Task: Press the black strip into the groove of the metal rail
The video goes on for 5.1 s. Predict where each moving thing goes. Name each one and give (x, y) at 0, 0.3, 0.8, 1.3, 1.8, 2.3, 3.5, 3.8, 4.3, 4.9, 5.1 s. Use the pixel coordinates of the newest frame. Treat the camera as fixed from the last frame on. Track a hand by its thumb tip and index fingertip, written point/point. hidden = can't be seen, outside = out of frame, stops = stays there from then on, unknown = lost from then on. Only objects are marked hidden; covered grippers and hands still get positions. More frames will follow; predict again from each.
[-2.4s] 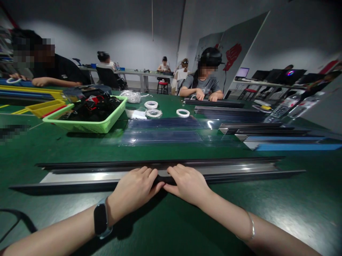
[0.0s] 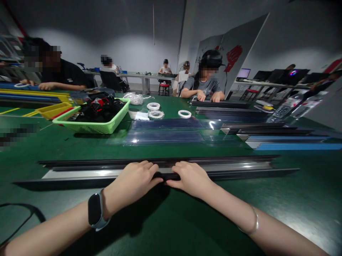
left hand: (159, 179)/(153, 177) (163, 179)/(155, 178) (163, 179)/(155, 177) (163, 178)/(155, 178) (163, 179)/(155, 177) (163, 178)/(156, 177) (162, 179)/(159, 175) (162, 179)/(158, 176) (161, 180)/(161, 174) (162, 179)/(163, 168) (162, 179)/(163, 168)
right hand: (168, 182)/(175, 175) (168, 180)/(177, 176) (168, 181)/(177, 175) (168, 180)/(176, 174) (168, 181)/(176, 174) (168, 181)/(175, 174) (169, 181)/(169, 171) stops

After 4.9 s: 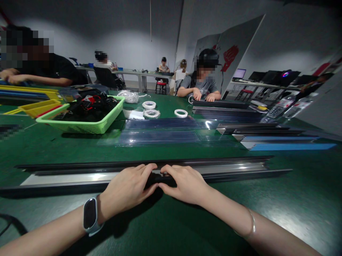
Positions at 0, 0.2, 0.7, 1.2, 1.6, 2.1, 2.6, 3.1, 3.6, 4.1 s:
left hand: (155, 184)/(156, 172) (155, 184)/(157, 172) (155, 185)/(158, 172) (156, 184)/(151, 183) (154, 183)/(150, 184) (148, 184)/(144, 183) (156, 184)/(146, 184) (156, 183)/(146, 183) (156, 184)/(147, 183) (156, 183)/(150, 182)
right hand: (162, 185)/(162, 173) (162, 184)/(163, 172) (162, 183)/(163, 171) (160, 184)/(164, 173) (158, 183)/(166, 175) (162, 184)/(173, 181) (162, 185)/(173, 179) (162, 184)/(172, 179) (162, 184)/(172, 179) (162, 183)/(172, 176)

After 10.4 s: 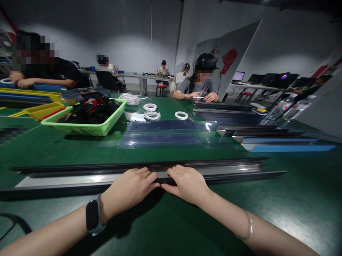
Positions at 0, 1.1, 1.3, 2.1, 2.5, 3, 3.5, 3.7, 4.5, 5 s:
right hand: (163, 185)/(171, 179) (164, 186)/(175, 179) (164, 186)/(175, 178) (165, 186)/(178, 180) (164, 187)/(179, 180) (164, 187)/(178, 180) (164, 186)/(178, 180) stops

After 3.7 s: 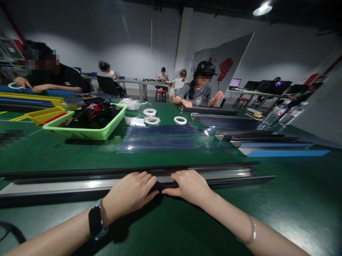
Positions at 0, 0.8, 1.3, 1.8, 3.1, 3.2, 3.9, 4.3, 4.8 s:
left hand: (157, 191)/(153, 189) (156, 191)/(152, 189) (156, 191)/(152, 188) (157, 191)/(152, 188) (157, 191)/(153, 188) (157, 192)/(153, 188) (157, 192)/(153, 188) (157, 193)/(153, 189) (164, 192)/(162, 186)
right hand: (164, 191)/(176, 184) (164, 192)/(173, 183) (165, 191)/(175, 183) (165, 191)/(173, 183) (166, 190)/(167, 181) (166, 190)/(166, 180) (166, 192)/(166, 181) (166, 193)/(167, 182) (169, 194)/(171, 184)

